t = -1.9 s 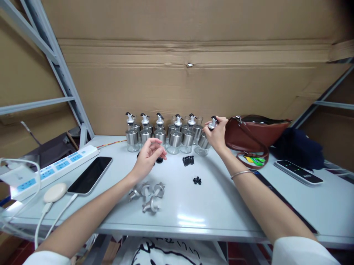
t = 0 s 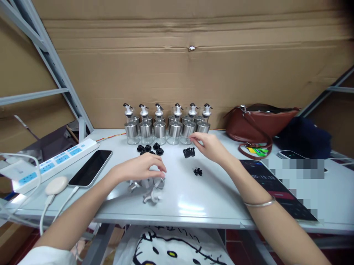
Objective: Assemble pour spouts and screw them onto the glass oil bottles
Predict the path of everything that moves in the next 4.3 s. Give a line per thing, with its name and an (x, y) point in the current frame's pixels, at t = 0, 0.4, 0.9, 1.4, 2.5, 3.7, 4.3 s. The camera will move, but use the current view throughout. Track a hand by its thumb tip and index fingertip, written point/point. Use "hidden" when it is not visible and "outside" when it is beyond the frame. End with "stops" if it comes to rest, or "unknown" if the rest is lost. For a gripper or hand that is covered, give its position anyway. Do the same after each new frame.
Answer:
silver pour spout body: (159, 182) (163, 175) (172, 164) (177, 170) (178, 166) (180, 166) (181, 167)
left hand: (166, 177)/(167, 177) (168, 169)/(167, 174) (167, 166)/(175, 163) (178, 181)/(181, 175) (177, 179)/(181, 173) (177, 180)/(182, 173) (176, 182)/(183, 175)
right hand: (192, 139)/(188, 142) (188, 142)/(184, 144) (175, 161)/(174, 163) (181, 164)/(183, 166) (188, 156)/(188, 159) (187, 161)/(189, 161) (190, 165)/(175, 164)

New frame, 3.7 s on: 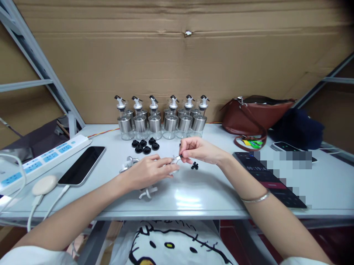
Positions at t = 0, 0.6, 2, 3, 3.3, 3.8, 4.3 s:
silver pour spout body: (175, 160) (177, 162) (180, 134) (177, 152) (174, 152) (173, 153) (172, 154)
left hand: (173, 175)/(177, 168) (172, 177)/(179, 169) (149, 143)/(150, 141) (166, 154)/(162, 149) (167, 155)/(162, 150) (168, 160)/(160, 155) (166, 159)/(158, 154)
right hand: (183, 155)/(185, 155) (185, 159)/(171, 159) (184, 136)/(189, 136) (182, 155)/(183, 150) (176, 148)/(178, 147) (175, 152)/(181, 150) (173, 154)/(181, 151)

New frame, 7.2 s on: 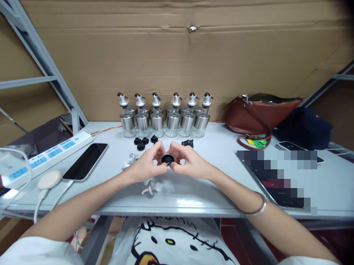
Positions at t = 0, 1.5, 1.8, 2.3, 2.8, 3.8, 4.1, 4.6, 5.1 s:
silver pour spout body: (168, 162) (168, 143) (168, 145) (168, 148) (175, 157) stops
small black spout cap: hidden hidden hidden (167, 141) (176, 149) stops
black ribbed stopper: (168, 158) (168, 151) (168, 152) (167, 159) (170, 165) stops
black spout lever: hidden hidden hidden (192, 144) (192, 144) (182, 148) (181, 150) stops
left hand: (165, 167)/(162, 158) (168, 155)/(170, 144) (169, 158)/(173, 144) (166, 157)/(172, 156) (171, 164)/(178, 161) (169, 164)/(179, 161) (170, 166)/(179, 159) (168, 164)/(179, 161) (168, 164)/(179, 163)
right hand: (171, 166)/(174, 160) (169, 153)/(170, 146) (169, 155)/(172, 150) (194, 133)/(190, 134) (196, 140)/(192, 142) (178, 144)/(178, 143) (177, 146)/(177, 146) stops

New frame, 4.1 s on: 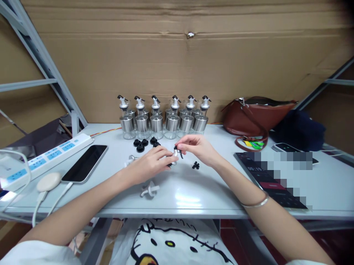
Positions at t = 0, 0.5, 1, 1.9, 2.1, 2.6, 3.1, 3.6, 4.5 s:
right hand: (176, 148)/(176, 147) (175, 149)/(178, 148) (176, 148)/(178, 148) (174, 146)/(180, 149) (174, 147)/(180, 149) (174, 149)/(182, 149) (175, 148)/(180, 149) (179, 152)/(175, 144) (175, 158)/(170, 157)

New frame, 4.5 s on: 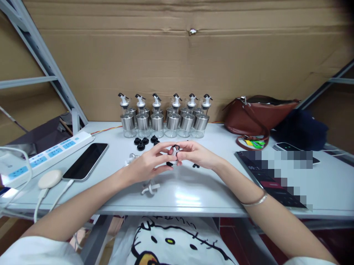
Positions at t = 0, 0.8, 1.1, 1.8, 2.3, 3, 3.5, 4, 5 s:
silver pour spout body: (174, 155) (165, 157) (165, 152) (169, 159) (167, 155) (169, 152) (179, 156) stops
black ribbed stopper: (170, 163) hidden hidden (168, 166) (167, 162) (171, 159) (186, 160) stops
black spout lever: (176, 148) (170, 150) (176, 141) (168, 148) (167, 145) (165, 143) (170, 150) stops
left hand: (170, 166)/(178, 160) (167, 151)/(168, 151) (166, 146)/(164, 145) (169, 153)/(167, 142) (168, 148)/(163, 142) (167, 147)/(159, 144) (173, 158)/(166, 152) (173, 161)/(169, 153) (171, 153)/(168, 154)
right hand: (175, 156)/(170, 155) (168, 154)/(168, 158) (174, 142)/(173, 144) (171, 149)/(169, 151) (172, 151)/(167, 148) (171, 161)/(166, 143) (172, 165)/(171, 148) (175, 162)/(174, 148) (177, 159)/(174, 147)

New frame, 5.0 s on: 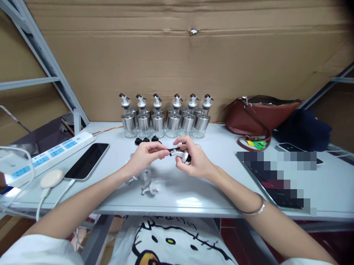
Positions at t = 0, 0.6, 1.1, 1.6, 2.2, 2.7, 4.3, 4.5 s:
silver pour spout body: (181, 155) (181, 155) (181, 157) (179, 158) (181, 155) (178, 152) (205, 121) (208, 123)
black ribbed stopper: (188, 159) (187, 158) (186, 161) (185, 163) (188, 159) (183, 161) (202, 133) (205, 135)
black spout lever: (173, 150) (173, 149) (173, 150) (171, 153) (171, 150) (171, 146) (209, 115) (217, 118)
open glass oil bottle with steel sleeve: (133, 113) (133, 113) (133, 113) (133, 113) (133, 113) (133, 113) hidden (177, 129)
left hand: (172, 153)/(169, 154) (172, 154)/(169, 155) (172, 155)/(168, 156) (172, 157)/(166, 159) (170, 155)/(169, 149) (154, 139)/(158, 138) unknown
right hand: (178, 159)/(175, 147) (176, 158)/(173, 147) (175, 159)/(172, 149) (174, 159)/(174, 154) (175, 154)/(179, 156) (171, 157)/(169, 155) (196, 135)/(198, 125) (200, 138)/(204, 126)

